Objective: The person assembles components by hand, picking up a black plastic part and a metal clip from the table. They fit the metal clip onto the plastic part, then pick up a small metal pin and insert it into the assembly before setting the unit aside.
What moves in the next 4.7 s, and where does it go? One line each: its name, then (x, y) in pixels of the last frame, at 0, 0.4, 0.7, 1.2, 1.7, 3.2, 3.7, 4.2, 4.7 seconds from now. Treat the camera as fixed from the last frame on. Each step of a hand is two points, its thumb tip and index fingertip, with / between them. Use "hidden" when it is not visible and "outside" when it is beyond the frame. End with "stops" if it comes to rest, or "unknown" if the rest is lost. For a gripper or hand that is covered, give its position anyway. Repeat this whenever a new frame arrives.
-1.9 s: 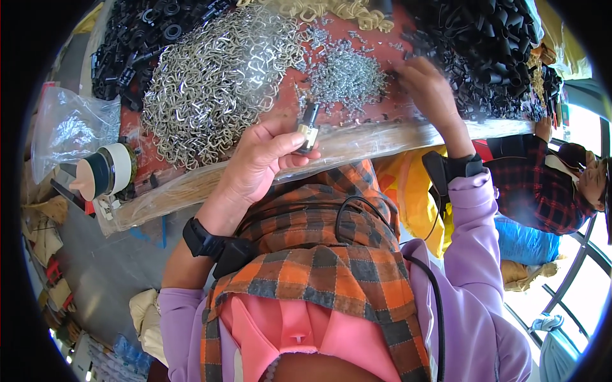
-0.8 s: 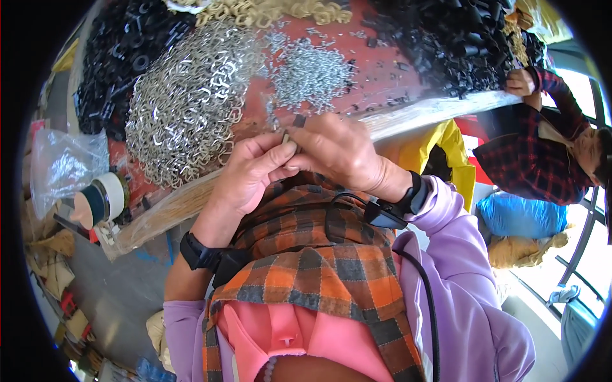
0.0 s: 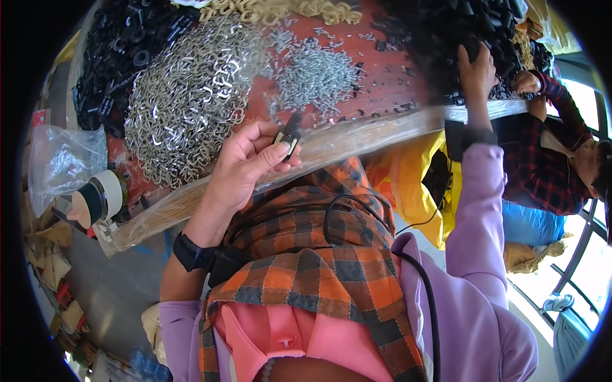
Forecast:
black plastic core with gold clip: (288, 138) (274, 121) (268, 135) (267, 130) hidden hidden hidden hidden hidden
black plastic sleeve with slot: (471, 49) (335, 91) (310, 121) (308, 135) (335, 173) (334, 187) hidden hidden hidden
left hand: (287, 142)/(291, 131) (262, 122)/(273, 113) (267, 137)/(277, 129) (280, 134)/(283, 121) (308, 151)/(303, 116) (338, 103)/(356, 89) (104, 72)/(94, 70) (115, 91)/(106, 88) (86, 95)/(84, 94)
right hand: (461, 47)/(481, 50) (343, 113)/(339, 75) (322, 146)/(310, 103) (311, 163)/(312, 115) (326, 207)/(295, 138) (346, 186)/(320, 151) (452, 166)/(457, 158) (317, 113)/(321, 109) (306, 115)/(308, 103)

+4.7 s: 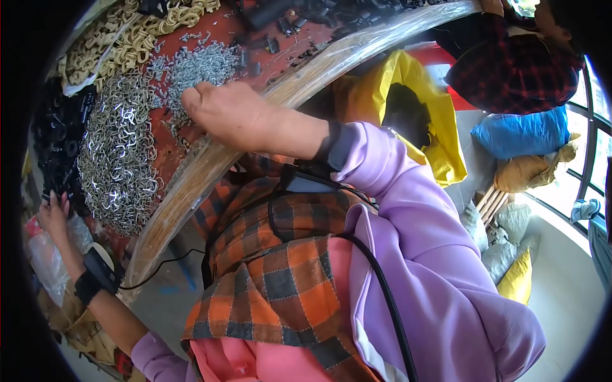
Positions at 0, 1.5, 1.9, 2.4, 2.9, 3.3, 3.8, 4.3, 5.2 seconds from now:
black plastic core: hidden (174, 139) (182, 151) (189, 151) (142, 178) (130, 193) (134, 164) (135, 156) (155, 158)
left hand: (55, 191)/(54, 191) (163, 147)/(180, 131) (167, 152)/(186, 136) (183, 161)/(202, 144) (135, 190)/(147, 175) (129, 205)/(136, 193) (133, 178)/(138, 162) (134, 174)/(139, 150) (147, 176)/(157, 153)
right hand: (205, 118)/(202, 107) (201, 136)/(192, 133) (198, 149)/(182, 150) (207, 155)/(198, 155) (158, 147)/(149, 144) (152, 141)/(152, 138) (154, 136)/(153, 143) (165, 140)/(169, 141) (164, 165)/(163, 158)

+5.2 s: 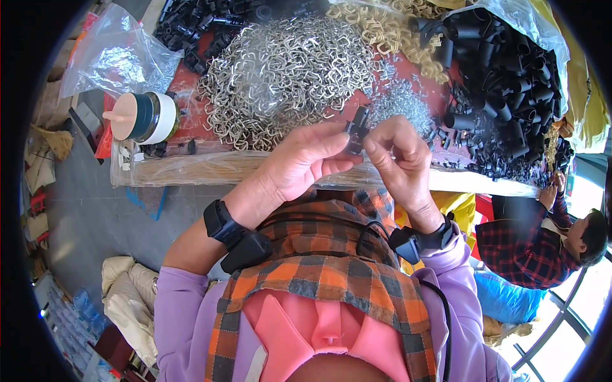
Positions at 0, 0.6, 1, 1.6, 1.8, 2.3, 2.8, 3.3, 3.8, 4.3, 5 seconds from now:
black plastic core: (357, 131) (370, 141) (377, 142) (362, 149) (351, 137) (361, 135) (363, 137) (365, 139) (364, 147) stops
gold clip: hidden hidden hidden hidden hidden (399, 137) (369, 155) (362, 148) (362, 154) stops
small black plastic button: hidden hidden hidden hidden hidden hidden hidden hidden hidden (440, 146) (441, 171)
left hand: (339, 133)/(355, 127) (356, 144)/(366, 140) (361, 144)/(371, 140) (352, 156)/(361, 148) (341, 143)/(350, 137) (349, 144)/(356, 137) unknown
right hand: (367, 146)/(373, 143) (383, 159)/(385, 156) (387, 160)/(391, 159) (393, 143)/(396, 132) (429, 88)/(429, 80) (410, 132)/(402, 134) (386, 148)/(383, 146) (414, 148)/(423, 145) (430, 145)/(438, 141) (447, 151)/(445, 140) (444, 173)/(442, 167)

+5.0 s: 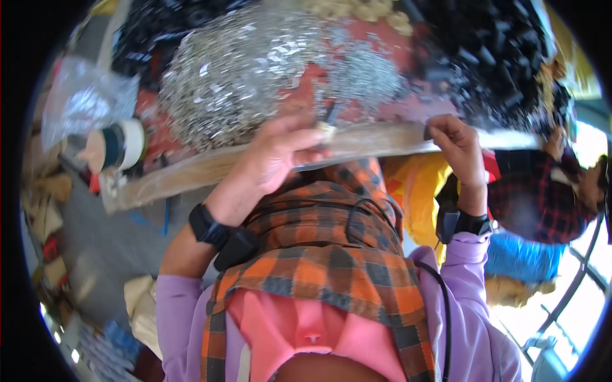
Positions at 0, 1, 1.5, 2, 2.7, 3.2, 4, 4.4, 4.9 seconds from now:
black plastic core: (327, 124) (257, 191) (326, 150) (352, 117) (295, 131) (321, 120) (306, 132) (315, 141) hidden
gold clip: (325, 132) (253, 200) (322, 159) (350, 124) (287, 137) (313, 123) (299, 134) hidden hidden
small black plastic button: hidden hidden (431, 99) (363, 128) hidden hidden hidden hidden hidden
black plastic sleeve with slot: hidden hidden hidden hidden hidden (453, 76) (542, 108) (343, 149) (351, 149)
left hand: (317, 132)/(326, 130) (244, 202)/(260, 188) (315, 160)/(324, 154) (348, 129)/(354, 121) (287, 141)/(299, 147) (316, 127)/(324, 119) (296, 130)/(308, 124) (317, 141)/(325, 130) (337, 145)/(338, 144)
right hand: (431, 134)/(428, 128) (374, 105)/(370, 88) (433, 107)/(433, 96) (367, 140)/(369, 115) (406, 104)/(404, 90) (461, 83)/(461, 65) (553, 118)/(542, 91) (357, 134)/(343, 124) (357, 122)/(344, 130)

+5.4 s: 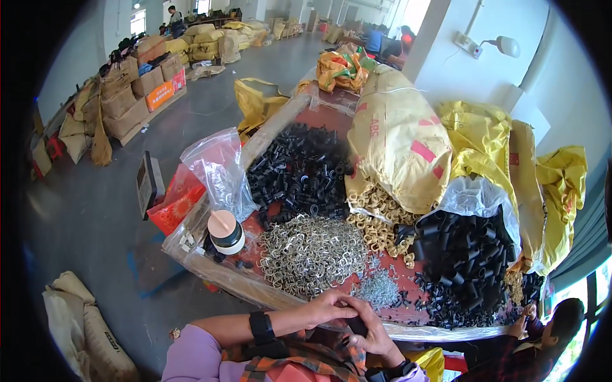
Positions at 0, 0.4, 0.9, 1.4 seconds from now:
black plastic sleeve with slot: (356, 324) (406, 325) hidden hidden
left hand: (356, 310)/(359, 307) (361, 313)/(355, 299) (330, 246)/(328, 231) (321, 206)/(323, 194)
right hand: (351, 328)/(352, 305) (403, 327)/(407, 315) (437, 376)/(443, 378) (447, 358)/(453, 355)

